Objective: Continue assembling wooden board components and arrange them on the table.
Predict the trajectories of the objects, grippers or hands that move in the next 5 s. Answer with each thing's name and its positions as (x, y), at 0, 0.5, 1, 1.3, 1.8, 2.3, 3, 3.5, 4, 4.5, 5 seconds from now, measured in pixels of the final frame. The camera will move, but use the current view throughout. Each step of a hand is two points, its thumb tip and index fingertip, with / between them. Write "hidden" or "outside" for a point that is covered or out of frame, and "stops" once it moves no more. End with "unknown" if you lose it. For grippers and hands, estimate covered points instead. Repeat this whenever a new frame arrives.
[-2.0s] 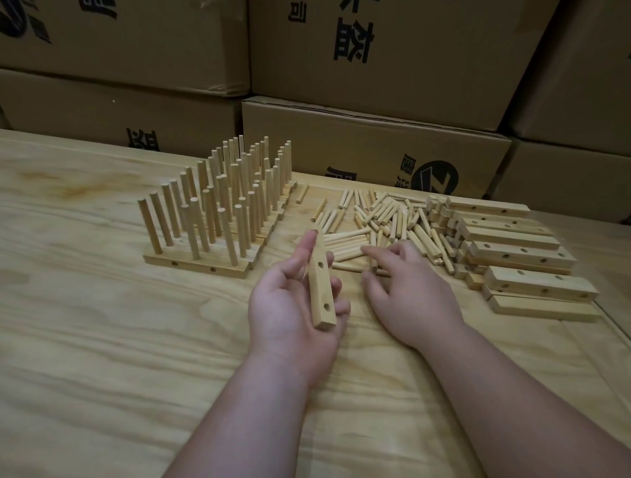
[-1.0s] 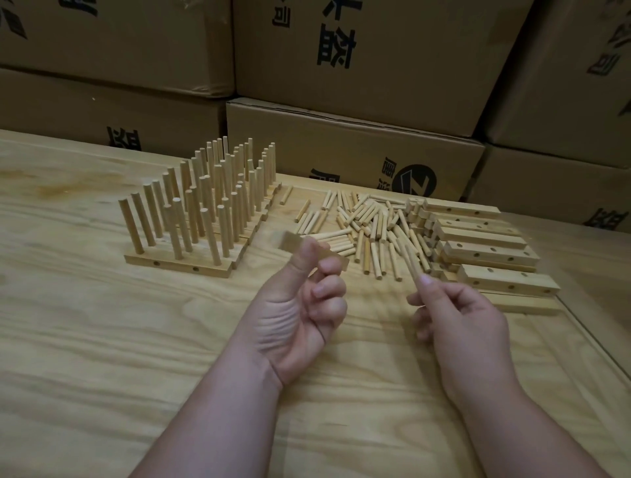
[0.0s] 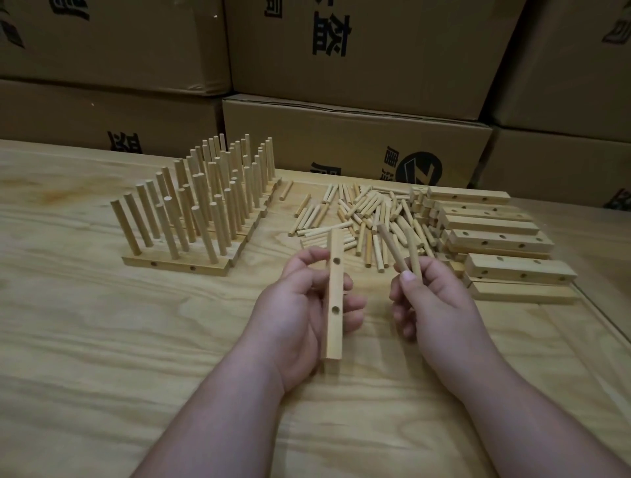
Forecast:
wooden bar with drilled holes: (334, 294) (335, 292) (325, 302) (327, 310) (333, 321) (329, 324) (343, 344) (341, 346) (351, 334) (325, 273) (333, 283)
thin wooden dowel: (393, 250) (399, 244) (380, 252) (367, 256) (378, 259) (376, 264) (378, 270) (376, 272) (387, 267) (350, 200) (378, 222)
thin wooden dowel: (414, 256) (418, 251) (415, 250) (406, 252) (405, 243) (397, 245) (402, 245) (399, 246) (417, 243) (410, 220) (384, 278)
left hand: (332, 278)/(335, 252) (342, 264)/(345, 260) (323, 253)/(344, 259) (333, 260)/(345, 262) (349, 254)/(354, 270) (352, 262)/(354, 278) (330, 253)/(359, 293) (330, 253)/(356, 294) (326, 250)/(364, 283) (316, 252)/(340, 277) (327, 256)/(348, 277)
right hand: (402, 271)/(392, 276) (407, 269)/(395, 273) (403, 264)/(392, 257) (392, 262)/(384, 257) (402, 260)/(390, 258) (393, 258)/(390, 273) (397, 259)/(397, 273) (394, 257)/(395, 275) (408, 255)/(402, 268) (427, 228)/(410, 250) (376, 279)/(376, 280)

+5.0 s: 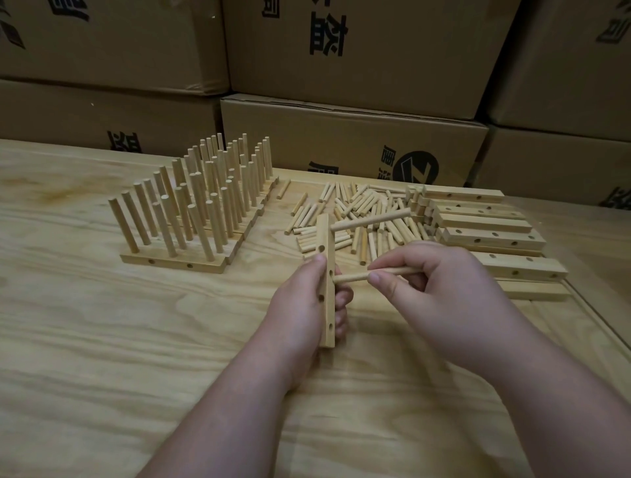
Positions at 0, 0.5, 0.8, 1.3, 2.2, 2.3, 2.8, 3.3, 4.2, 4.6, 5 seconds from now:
wooden bar with drilled holes: (326, 280) (331, 282) (334, 286) (328, 283) (329, 282) (327, 279) (303, 271) (304, 272) (301, 263) (304, 264) (313, 263)
thin wooden dowel: (371, 220) (371, 219) (375, 224) (370, 226) (372, 227) (370, 223) (320, 204) (323, 204) (322, 199) (335, 206) (357, 212)
thin wooden dowel: (375, 275) (374, 276) (374, 277) (371, 277) (371, 276) (370, 271) (334, 241) (337, 242) (338, 239) (346, 247) (359, 259)
thin wooden dowel: hidden hidden hidden hidden hidden hidden (391, 247) (399, 267) (350, 295) (352, 307) (353, 314)
left hand: (320, 253)/(341, 275) (324, 249)/(346, 286) (327, 252)/(348, 287) (320, 250)/(341, 282) (322, 252)/(344, 281) (318, 245)/(346, 273) (286, 240)/(315, 265) (297, 258)/(316, 267) (284, 237)/(315, 245) (289, 238)/(321, 249) (301, 237)/(333, 255)
right hand: (368, 276)/(367, 277) (368, 275)/(364, 274) (363, 272)/(360, 277) (360, 271)/(355, 278) (362, 272)/(360, 279) (362, 264)/(359, 254) (377, 289)/(377, 258) (404, 279)/(400, 275) (351, 303)/(339, 298) (339, 312)/(338, 309) (337, 315)/(322, 312)

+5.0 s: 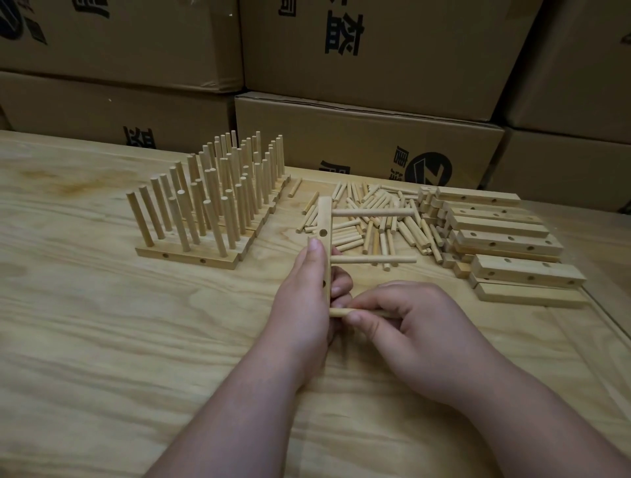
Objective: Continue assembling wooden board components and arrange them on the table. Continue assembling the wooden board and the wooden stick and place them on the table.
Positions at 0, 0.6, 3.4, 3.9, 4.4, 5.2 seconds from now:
wooden bar with drilled holes: (326, 261) (335, 259) (173, 266) (173, 265) (179, 266) (179, 266)
thin wooden dowel: (373, 212) (362, 197) (126, 228) stops
thin wooden dowel: (373, 259) (375, 240) (170, 233) stops
thin wooden dowel: (367, 313) (392, 286) (214, 239) stops
wooden bar with drilled holes: (531, 295) (531, 295) (531, 295) (531, 295) (531, 295) (466, 291)
left hand: (315, 236)/(347, 255) (336, 247)/(356, 242) unknown
right hand: (350, 315)/(335, 311) (369, 293)/(394, 251) (224, 268)/(225, 272) (230, 259)/(232, 266) (391, 287)/(390, 277) (412, 309)/(408, 288)

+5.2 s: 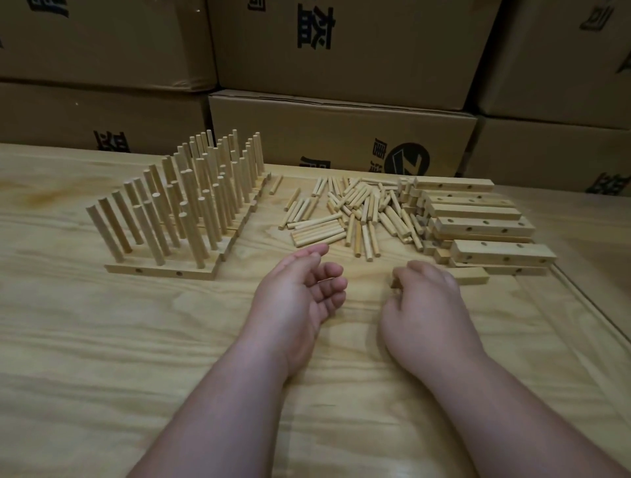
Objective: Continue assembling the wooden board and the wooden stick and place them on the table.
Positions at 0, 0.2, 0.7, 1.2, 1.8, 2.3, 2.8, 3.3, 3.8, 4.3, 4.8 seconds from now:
wooden bar with drilled holes: (449, 276) (400, 285) (344, 268) (310, 311) (315, 304) (318, 299) (326, 298) (316, 301) (317, 311) (320, 308) (299, 286)
thin wooden dowel: (367, 242) (367, 242) (367, 242) (367, 242) (368, 245) (373, 270) (362, 245) (349, 257) (372, 259) (376, 257) (315, 220)
left hand: (318, 256)/(331, 245) (318, 255)/(331, 245) (316, 243)/(326, 236) (299, 225)/(307, 233) (285, 251)/(298, 232) (302, 253)/(303, 218) (326, 246)/(315, 233) (302, 233)/(323, 245) (330, 241)/(332, 256) (333, 249)/(343, 239) (279, 238)/(299, 244)
right hand: (394, 297)/(390, 277) (399, 298)/(382, 266) (352, 283)/(346, 270) (371, 276)/(365, 261) (361, 286)/(362, 256) (391, 275)/(388, 277) (364, 273)/(344, 267) (360, 267)/(355, 258) (372, 254)/(372, 262) (387, 246)/(377, 274) (334, 279)/(352, 234)

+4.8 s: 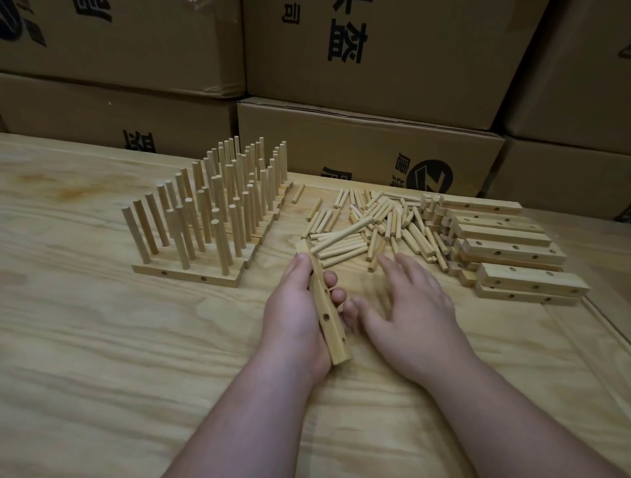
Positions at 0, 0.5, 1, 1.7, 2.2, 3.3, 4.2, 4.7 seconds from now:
wooden bar with drilled holes: (324, 302) (327, 302) (327, 304) (328, 299) (327, 299) (333, 284) (337, 284) (342, 285)
thin wooden dowel: (342, 235) (349, 238) (348, 239) (338, 227) (347, 227) (366, 225) (377, 229) (391, 235)
thin wooden dowel: hidden (379, 256) (386, 276) (406, 302) (388, 288) (382, 292) (386, 291) (386, 288)
thin wooden dowel: hidden (386, 250) (401, 266) (417, 306) (402, 285) (422, 282) (424, 280) (427, 267)
left hand: (306, 250)/(325, 257) (311, 253)/(328, 255) (313, 252)/(328, 258) (309, 249)/(340, 266) (313, 260)/(336, 251) (324, 250)/(347, 255) (329, 250)/(339, 245) (345, 251)/(349, 240)
right hand: (359, 296)/(378, 251) (358, 289)/(369, 264) (388, 280)/(392, 284) (412, 309)/(421, 283) (395, 294)/(389, 291) (375, 293)/(381, 288) (385, 283)/(386, 293) (391, 268)/(395, 282)

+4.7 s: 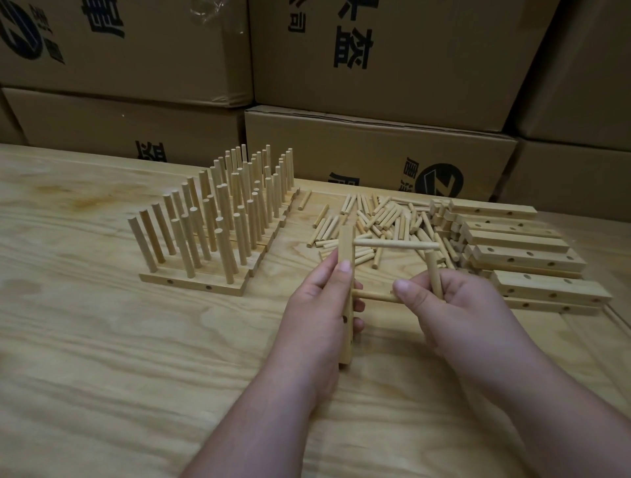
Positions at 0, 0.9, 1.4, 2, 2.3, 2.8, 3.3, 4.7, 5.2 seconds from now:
wooden bar with drilled holes: (346, 295) (338, 299) (337, 301) (337, 299) (338, 300) (306, 279) (320, 273) (342, 275) (342, 274)
thin wooden dowel: (396, 243) (364, 235) (367, 238) (366, 237) (366, 237) (318, 218) (350, 214) (393, 233) (398, 232)
thin wooden dowel: (391, 298) (379, 282) (381, 286) (380, 287) (381, 286) (345, 251) (364, 260) (390, 287) (392, 289)
thin wooden dowel: (434, 276) (435, 276) (441, 284) (438, 284) (438, 285) (388, 285) (380, 327) (385, 338) (382, 338)
left hand: (349, 260)/(353, 248) (325, 261)/(352, 262) (323, 265)/(350, 265) (322, 264)/(349, 263) (324, 264)/(350, 262) (292, 255)/(319, 250) (306, 250)/(331, 244) (330, 254)/(361, 268) (336, 254)/(361, 264)
right hand: (396, 278)/(400, 292) (411, 267)/(387, 270) (415, 274)/(399, 275) (413, 273)/(398, 275) (417, 270)/(400, 272) (386, 290)/(373, 296) (366, 327)/(366, 331) (351, 336)/(348, 344) (348, 334)/(347, 340)

